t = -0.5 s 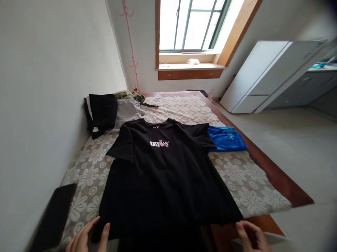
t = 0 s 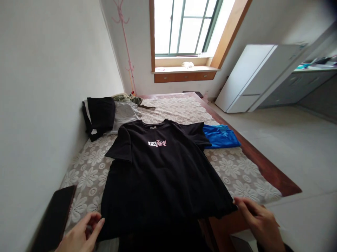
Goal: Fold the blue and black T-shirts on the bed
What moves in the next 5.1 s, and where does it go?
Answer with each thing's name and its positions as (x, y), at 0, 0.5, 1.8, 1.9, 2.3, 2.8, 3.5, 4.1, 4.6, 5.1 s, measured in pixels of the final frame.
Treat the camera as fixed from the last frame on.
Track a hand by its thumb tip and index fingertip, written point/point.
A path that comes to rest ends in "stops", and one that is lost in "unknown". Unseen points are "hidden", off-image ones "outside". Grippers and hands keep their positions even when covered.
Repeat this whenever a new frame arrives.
black T-shirt with pink and white logo: (161, 170) (161, 172) (162, 172) (161, 171) (160, 171) (162, 173) (171, 170) (170, 168) (170, 172) (156, 172)
right hand: (235, 201)/(234, 202) (197, 129)/(201, 127) (205, 128)/(204, 126) unknown

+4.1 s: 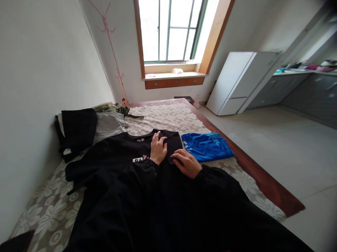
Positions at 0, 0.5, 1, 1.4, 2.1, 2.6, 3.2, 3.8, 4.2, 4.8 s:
black T-shirt with pink and white logo: (158, 190) (158, 194) (141, 198) (140, 199) (138, 200) (138, 198) (138, 197) (138, 195) (141, 192) (140, 195)
left hand: (166, 144)/(167, 139) (166, 157)/(165, 147) (82, 197)/(78, 190) unknown
right hand: (175, 161)/(171, 159) (172, 165)/(168, 152) (167, 165)/(164, 156) (96, 176)/(96, 166) (117, 159)/(116, 147) (118, 159)/(122, 141) (117, 158)/(119, 153) (121, 159)/(118, 156) (113, 162)/(111, 151) (107, 181)/(101, 180)

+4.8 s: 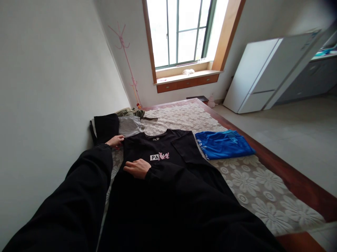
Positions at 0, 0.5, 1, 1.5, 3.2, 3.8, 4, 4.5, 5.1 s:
left hand: (124, 140)/(125, 140) (122, 137)/(122, 138) (124, 150)/(123, 152) (124, 168)/(119, 167) (132, 157)/(134, 150) (133, 158)/(133, 151) (133, 158)/(133, 151) (132, 158)/(133, 152) (150, 168)/(156, 165)
right hand: (130, 172)/(126, 171) (127, 177)/(127, 174) (125, 185)/(121, 178) (130, 171)/(124, 172) (193, 134)/(194, 133) (194, 161)/(196, 155) (205, 166)/(202, 163) (212, 160)/(211, 159) (211, 159)/(211, 158)

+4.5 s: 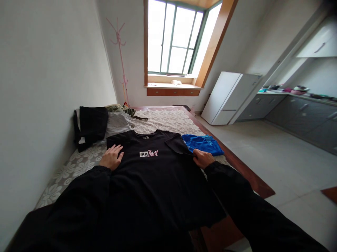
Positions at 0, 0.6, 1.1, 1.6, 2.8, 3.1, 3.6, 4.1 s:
black T-shirt with pink and white logo: (151, 182) (153, 183) (163, 181) (163, 180) (160, 179) (159, 179) (158, 182) (144, 190)
left hand: (122, 153)/(123, 147) (141, 162)/(146, 160) (186, 157)/(181, 146) (187, 158)/(187, 150) (185, 133)/(182, 136) (184, 134)/(182, 134) (156, 162)/(158, 154) (101, 180)/(99, 175)
right hand: (194, 158)/(193, 157) (194, 156)/(194, 156) (195, 155)/(190, 146) (188, 156)/(185, 150) (191, 159)/(183, 157) (193, 162)/(182, 156) (196, 176)/(190, 167) (126, 165)/(120, 164)

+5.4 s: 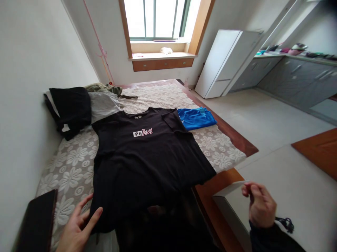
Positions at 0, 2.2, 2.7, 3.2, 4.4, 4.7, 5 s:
black T-shirt with pink and white logo: (149, 161) (159, 210) (154, 184) (152, 170) (148, 165) stops
left hand: (100, 208)/(94, 194) outside unknown
right hand: (252, 187)/(243, 184) (281, 203)/(273, 199) unknown

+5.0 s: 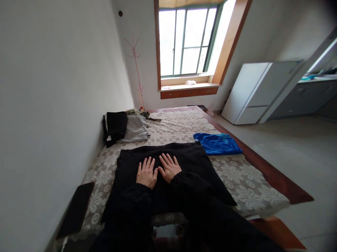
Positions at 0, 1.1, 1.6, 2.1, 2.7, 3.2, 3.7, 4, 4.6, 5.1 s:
left hand: (154, 168)/(153, 158) (134, 160)/(131, 153) (143, 184)/(143, 170) (105, 211)/(105, 193) (133, 209)/(139, 194) (156, 199)/(155, 181) (159, 188)/(159, 174) (148, 197)/(147, 181) (146, 168)/(144, 158) (155, 166)/(156, 155)
right hand: (161, 165)/(160, 155) (185, 152)/(186, 145) (183, 178)/(181, 165) (222, 191)/(222, 175) (208, 201)/(197, 190) (171, 193)/(169, 177) (165, 189)/(162, 175) (183, 193)/(179, 177) (183, 160)/(183, 152) (167, 161)/(164, 152)

